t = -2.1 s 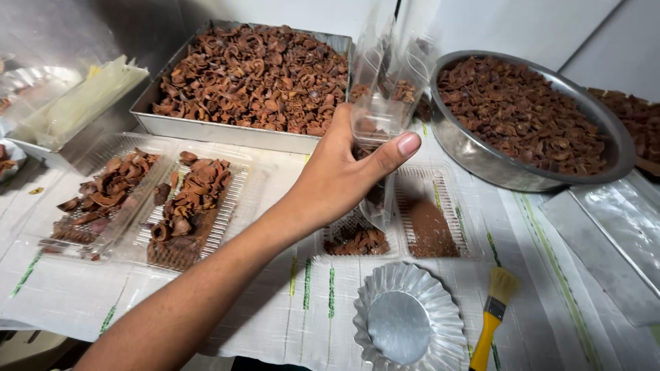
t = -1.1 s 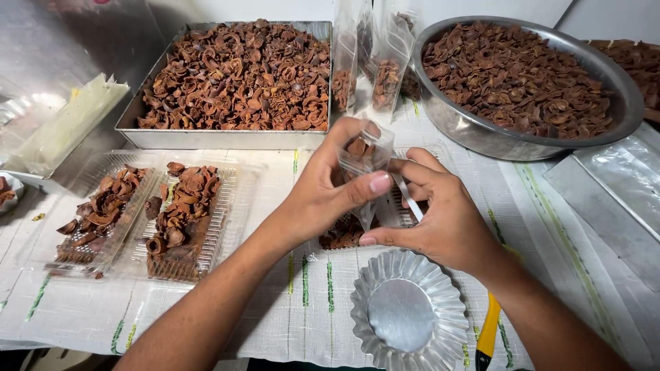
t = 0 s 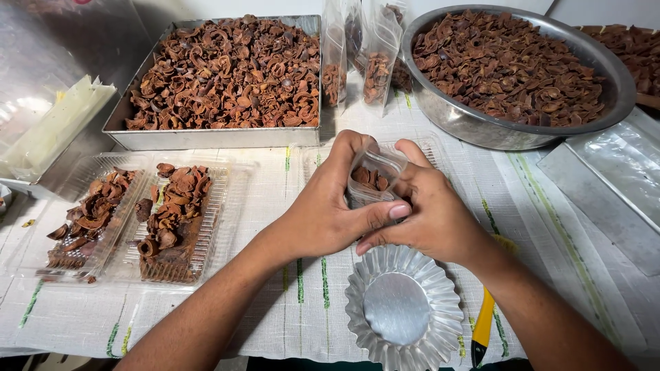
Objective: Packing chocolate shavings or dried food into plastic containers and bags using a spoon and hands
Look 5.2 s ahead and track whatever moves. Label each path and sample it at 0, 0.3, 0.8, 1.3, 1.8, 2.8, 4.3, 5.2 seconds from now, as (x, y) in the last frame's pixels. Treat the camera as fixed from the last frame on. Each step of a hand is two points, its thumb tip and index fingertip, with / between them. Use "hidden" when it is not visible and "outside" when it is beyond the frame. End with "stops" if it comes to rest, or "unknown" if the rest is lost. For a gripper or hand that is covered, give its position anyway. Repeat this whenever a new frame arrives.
white plastic spoon: (401, 202) (401, 201) (402, 199) (388, 162) (444, 145) (442, 93) (374, 64) (432, 12)
clear zip bag filled with brown shells: (373, 180) (374, 184) (377, 189) (373, 171) (409, 161) (389, 149) (334, 83) (334, 85)
left hand: (400, 207)/(377, 163) (401, 197)/(389, 165) (404, 214)/(394, 159) (398, 195)/(373, 145) (397, 209)/(372, 180) (371, 188)/(354, 164) (337, 204)/(321, 180) (331, 192)/(317, 151)
right hand: (360, 250)/(356, 184) (366, 239)/(363, 208) (374, 236)/(369, 180) (379, 210)/(371, 166) (430, 180)/(422, 134) (426, 138)/(427, 135) (336, 100)/(340, 105) (376, 52)/(393, 60)

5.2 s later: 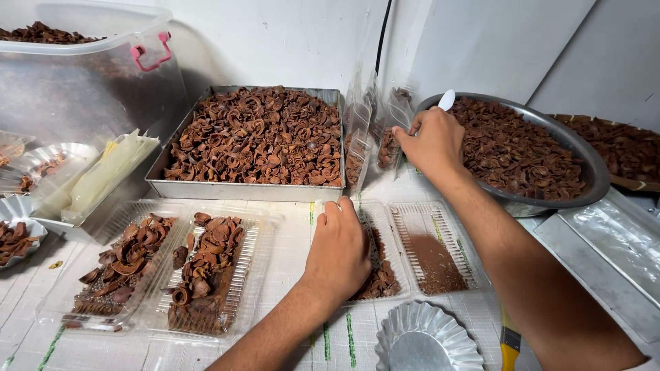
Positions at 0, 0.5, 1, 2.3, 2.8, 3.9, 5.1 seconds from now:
white plastic spoon: (444, 104) (421, 107) (416, 98) outside (656, 232) hidden (369, 175)
clear zip bag filled with brown shells: (392, 139) (382, 140) (378, 121) (403, 137) stops
mostly empty clear zip bag: hidden hidden hidden hidden (634, 247) outside (372, 233)
left hand: (358, 248)/(346, 209) (362, 251)/(349, 213) (363, 255)/(352, 235) (332, 239)/(325, 226) (341, 229)/(334, 226) (374, 253)/(375, 235) (409, 278)/(379, 193)
right hand: (397, 129)/(411, 137) (389, 129)/(388, 138) (387, 111)/(387, 113) outside (648, 251)/outside outside (369, 193)/(362, 202)

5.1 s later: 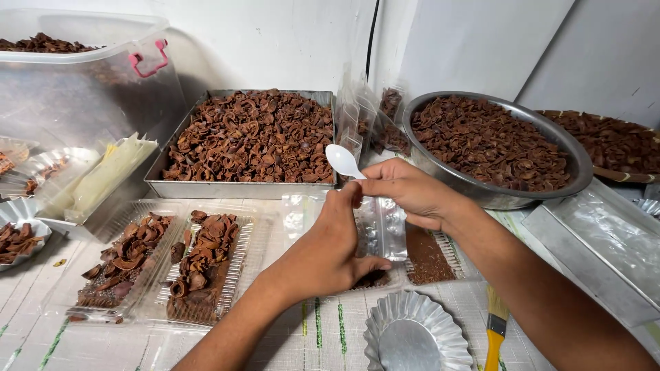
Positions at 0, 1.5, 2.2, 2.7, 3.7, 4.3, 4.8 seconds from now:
white plastic spoon: (353, 169) (408, 181) (391, 207) (355, 203) (366, 203) (416, 158) (382, 205)
mostly empty clear zip bag: (356, 225) (349, 219) (345, 215) (351, 219) (348, 220) (349, 219) (330, 235)
left hand: (390, 265)/(361, 186) (374, 236)/(324, 167) (373, 234)/(323, 164) (372, 233)/(338, 179) (368, 229)/(338, 205) (366, 225)/(334, 207) (352, 253)/(315, 240)
right hand: (353, 186)/(346, 196) (430, 196)/(422, 210) (416, 219)/(412, 233) (364, 203)/(367, 207) (352, 208)/(353, 210) (439, 150)/(444, 144) (382, 204)/(378, 201)

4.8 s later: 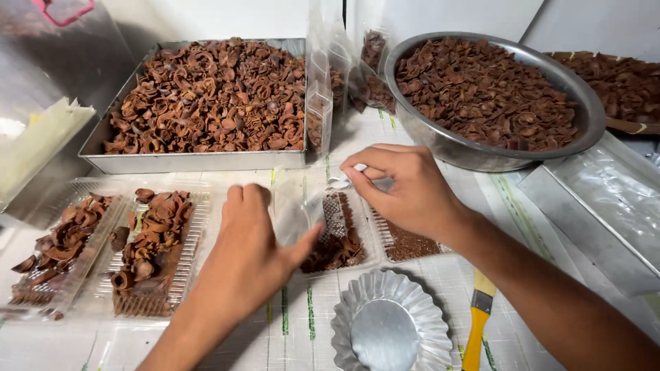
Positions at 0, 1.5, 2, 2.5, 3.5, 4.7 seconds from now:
white plastic spoon: (349, 175) (335, 182) (356, 213) (355, 212) (341, 242) (364, 214)
mostly empty clear zip bag: (294, 211) (283, 259) (281, 263) (281, 262) (276, 258) (289, 241)
left hand: (317, 233)/(274, 218) (313, 276)/(264, 256) (311, 278)/(261, 256) (312, 278)/(261, 259) (303, 277)/(257, 255) (315, 260)/(271, 231)
right hand: (348, 174)/(343, 171) (332, 178)/(332, 188) (356, 203)/(355, 207) (355, 177)/(355, 198) (381, 236)/(349, 234) (378, 216)/(364, 209)

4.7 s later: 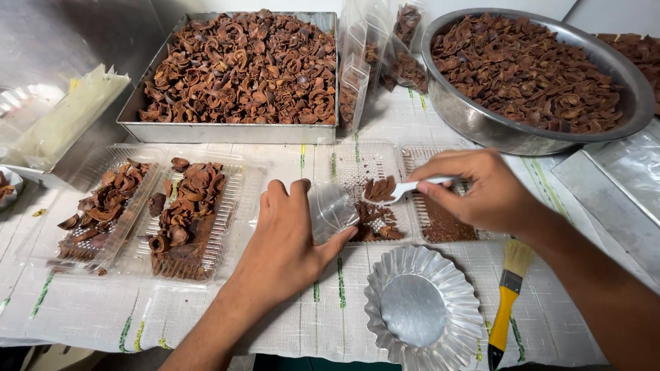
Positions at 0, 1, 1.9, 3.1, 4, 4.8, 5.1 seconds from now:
white plastic spoon: (404, 188) (380, 183) (373, 221) (373, 233) (393, 191) (362, 193) (361, 210)
mostly empty clear zip bag: (327, 211) (321, 231) (315, 233) (327, 223) (321, 229) stops
left hand: (353, 231)/(309, 200) (348, 254)/(299, 232) (342, 247)/(297, 233) (354, 236)/(310, 232) (346, 250)/(302, 226) (343, 252)/(297, 236) (344, 249)/(297, 234)
right hand: (419, 190)/(405, 182) (409, 190)/(388, 176) (393, 221)/(375, 216) (389, 234)/(371, 225) (416, 193)/(401, 185) (394, 199)/(372, 189) (395, 205)/(373, 209)

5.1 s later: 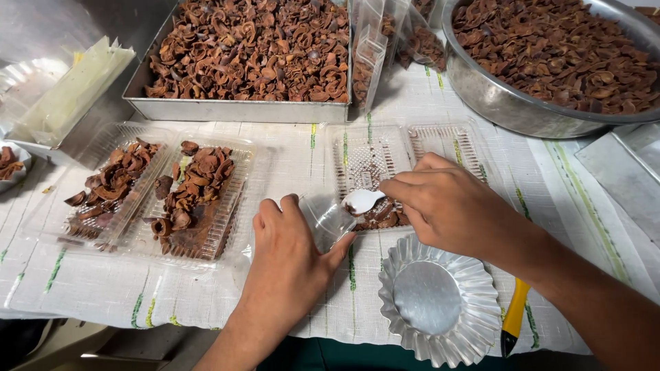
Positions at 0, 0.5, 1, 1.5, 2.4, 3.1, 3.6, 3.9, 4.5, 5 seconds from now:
white plastic spoon: (371, 197) (381, 208) (384, 208) (389, 202) (390, 172) (370, 196) (380, 207) (383, 207) (384, 183) (395, 173)
left hand: (352, 238)/(304, 221) (354, 237)/(303, 216) (355, 236)/(304, 215) (352, 236)/(303, 217) (348, 235)/(300, 207) (347, 233)/(302, 216) stops
right hand: (408, 193)/(384, 196) (405, 207)/(385, 202) (403, 207)/(387, 201) (406, 199)/(391, 196) (425, 178)/(402, 171) (412, 209)/(385, 193) (403, 207)/(386, 200) (405, 208)/(390, 201) (406, 189)/(388, 180) (437, 169)/(408, 176)

